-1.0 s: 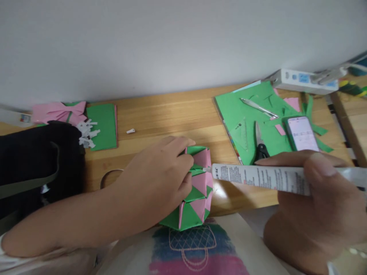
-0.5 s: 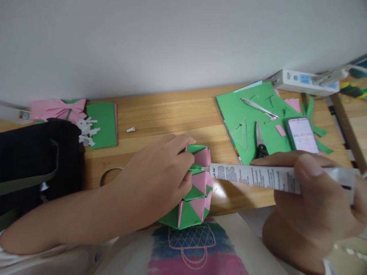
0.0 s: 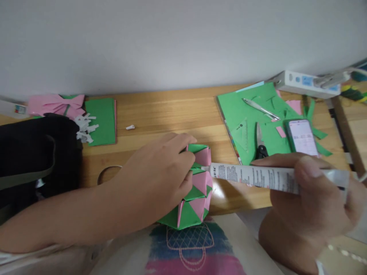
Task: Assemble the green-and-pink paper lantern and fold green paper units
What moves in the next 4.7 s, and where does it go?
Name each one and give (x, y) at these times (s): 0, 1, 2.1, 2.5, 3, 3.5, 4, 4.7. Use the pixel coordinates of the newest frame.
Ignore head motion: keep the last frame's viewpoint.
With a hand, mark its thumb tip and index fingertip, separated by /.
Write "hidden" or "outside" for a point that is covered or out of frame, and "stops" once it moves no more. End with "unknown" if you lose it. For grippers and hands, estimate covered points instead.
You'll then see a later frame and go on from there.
green-and-pink paper lantern: (192, 187) (191, 187) (180, 193) stops
white glue tube: (275, 178) hidden (269, 202) outside outside outside outside hidden
small white glue cap: (130, 128) (130, 128) (152, 183) hidden hidden hidden hidden hidden
left hand: (190, 167)/(187, 174) (190, 166)/(182, 178) (151, 180)/(150, 176) unknown

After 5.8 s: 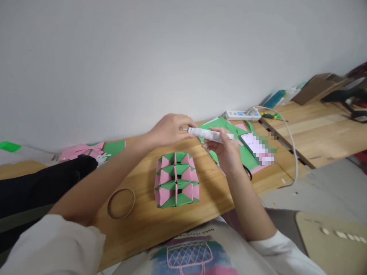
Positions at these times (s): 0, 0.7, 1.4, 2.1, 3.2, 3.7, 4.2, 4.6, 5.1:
green-and-pink paper lantern: (177, 180) (177, 180) (180, 179) (181, 181) (182, 180) (182, 180) (183, 180) (184, 181) (184, 182)
white glue tube: (209, 135) (194, 149) stops
left hand: (191, 137)/(195, 132) (184, 137)/(189, 135) (175, 164)/(173, 170) (176, 165)/(172, 171) (177, 163)/(173, 172) (180, 162)/(175, 171) (174, 163)/(173, 171) (177, 163)/(178, 170) (176, 164)/(178, 173)
right hand: (219, 132)/(211, 135) (201, 158)/(200, 154) (190, 168)/(184, 165) (189, 171)/(184, 171) (187, 168)/(182, 170) (186, 167)/(182, 169) (190, 169)/(185, 167) (189, 167)/(187, 168) (191, 170)/(189, 171)

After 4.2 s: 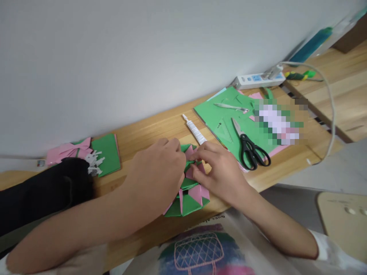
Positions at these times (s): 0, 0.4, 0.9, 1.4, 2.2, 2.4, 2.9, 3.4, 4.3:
green-and-pink paper lantern: (187, 183) (188, 185) (188, 186) (188, 184) (187, 185) (187, 184) (187, 183) (188, 182) (179, 179)
left hand: (173, 163)/(174, 173) (177, 163)/(180, 172) (176, 164)/(180, 175) (178, 164)/(180, 171) (179, 162)/(180, 168) (179, 162)/(180, 169) (179, 162)/(180, 168) (178, 163)/(181, 169) (151, 181)/(153, 171)
right hand: (195, 166)/(189, 163) (194, 164)/(192, 166) (197, 168)/(194, 169) (197, 166)/(194, 167) (192, 166)/(187, 166) (192, 165)/(186, 167) (194, 164)/(188, 164) (195, 165)/(189, 163) (213, 159)/(216, 161)

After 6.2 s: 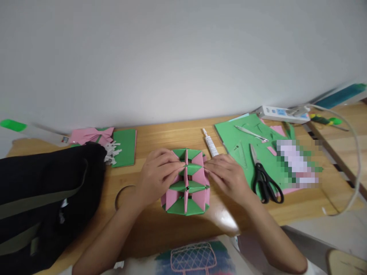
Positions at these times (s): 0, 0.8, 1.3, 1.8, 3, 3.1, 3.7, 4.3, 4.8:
green-and-pink paper lantern: (186, 182) (186, 180) (183, 182) (197, 186) (202, 187) (202, 187) (203, 188) (203, 186) (204, 183)
left hand: (181, 166)/(187, 167) (171, 166)/(175, 168) (170, 165)/(177, 161) (191, 169)/(188, 174) (201, 167)/(197, 174) (200, 167)/(196, 174) (203, 169)/(200, 173) stops
right hand: (207, 171)/(200, 168) (208, 168)/(201, 166) (200, 169)/(194, 167) (201, 169)/(200, 170) (207, 167)/(205, 171) (207, 168)/(205, 170) (207, 169)/(208, 174) (208, 168)/(209, 172) (227, 160)/(219, 159)

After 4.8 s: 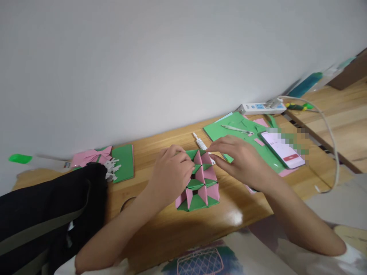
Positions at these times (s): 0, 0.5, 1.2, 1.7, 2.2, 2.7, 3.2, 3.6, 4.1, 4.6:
green-and-pink paper lantern: (197, 180) (196, 179) (191, 183) (190, 184) (189, 182) (188, 182) (189, 181) (192, 183) stops
left hand: (193, 167)/(192, 172) (194, 166)/(193, 170) (187, 168)/(187, 176) (185, 172)/(188, 176) (184, 171)/(187, 173) (183, 171)/(186, 172) (180, 176)/(186, 177) (184, 178)/(188, 179) (185, 178)/(190, 179) (187, 179)/(191, 179)
right hand: (211, 155)/(206, 156) (202, 167)/(198, 166) (194, 169)/(193, 172) (194, 173)/(193, 171) (197, 174)/(193, 169) (198, 171)/(194, 168) (204, 169)/(197, 172) (201, 176)/(196, 176) (201, 178)/(196, 177) (198, 178)/(195, 178)

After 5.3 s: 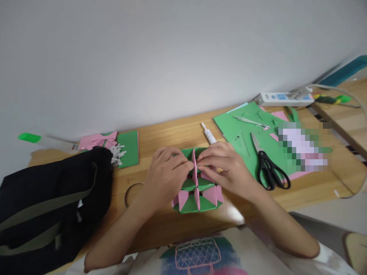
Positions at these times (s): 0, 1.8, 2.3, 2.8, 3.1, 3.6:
green-and-pink paper lantern: (196, 180) (198, 167) (189, 158) (185, 156) (185, 155) (183, 150)
right hand: (200, 167)/(198, 169) (205, 146)/(199, 160) (198, 149)/(193, 148) (199, 146)/(192, 143) (200, 142)/(194, 142) (201, 137)/(196, 137)

